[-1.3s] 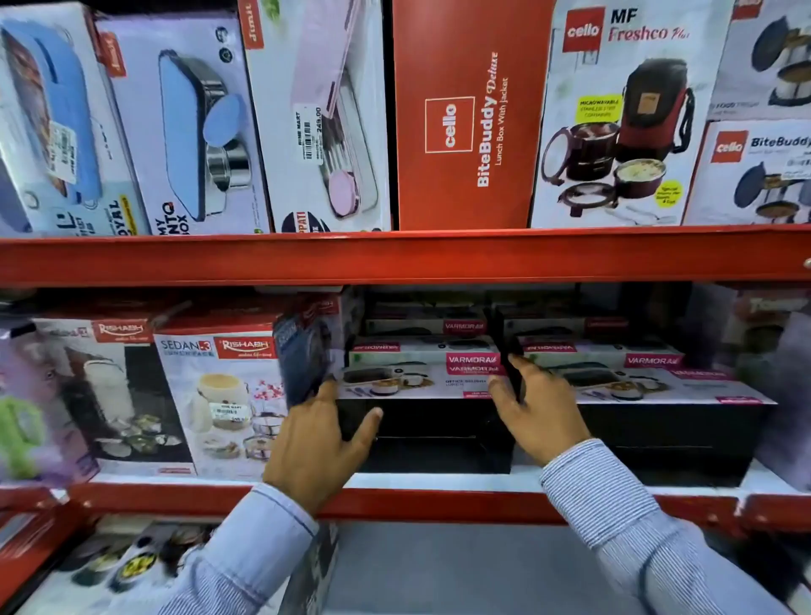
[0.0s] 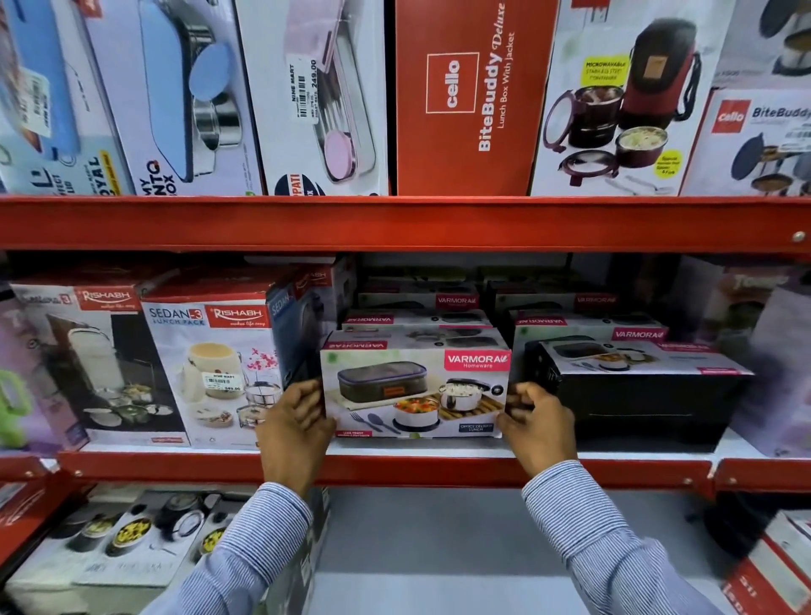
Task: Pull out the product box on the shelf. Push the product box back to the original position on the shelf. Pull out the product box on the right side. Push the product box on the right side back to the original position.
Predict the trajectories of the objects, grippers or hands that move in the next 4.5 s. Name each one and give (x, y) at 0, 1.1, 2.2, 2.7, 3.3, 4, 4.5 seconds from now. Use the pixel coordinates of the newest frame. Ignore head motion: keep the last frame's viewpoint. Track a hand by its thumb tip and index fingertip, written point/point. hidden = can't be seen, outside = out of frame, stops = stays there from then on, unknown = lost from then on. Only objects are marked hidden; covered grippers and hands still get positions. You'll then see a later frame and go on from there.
Varmora lunch box carton: (416, 387) (383, 396) stops
Varmora lunch box carton: (640, 396) (640, 396) (691, 380) (634, 373) (618, 397) (629, 406) (692, 407)
left hand: (337, 425)/(322, 386) (548, 421)/(532, 351) (610, 321)/(560, 375) (552, 399)/(539, 363) (554, 416)/(530, 391) (568, 426)/(547, 403) (607, 422)/(565, 362)
right hand: (497, 418)/(503, 391) (641, 417)/(678, 356) (793, 340)/(756, 362) (722, 409)/(724, 376) (696, 427)/(696, 398) (713, 445)/(706, 416) (753, 401)/(805, 336)

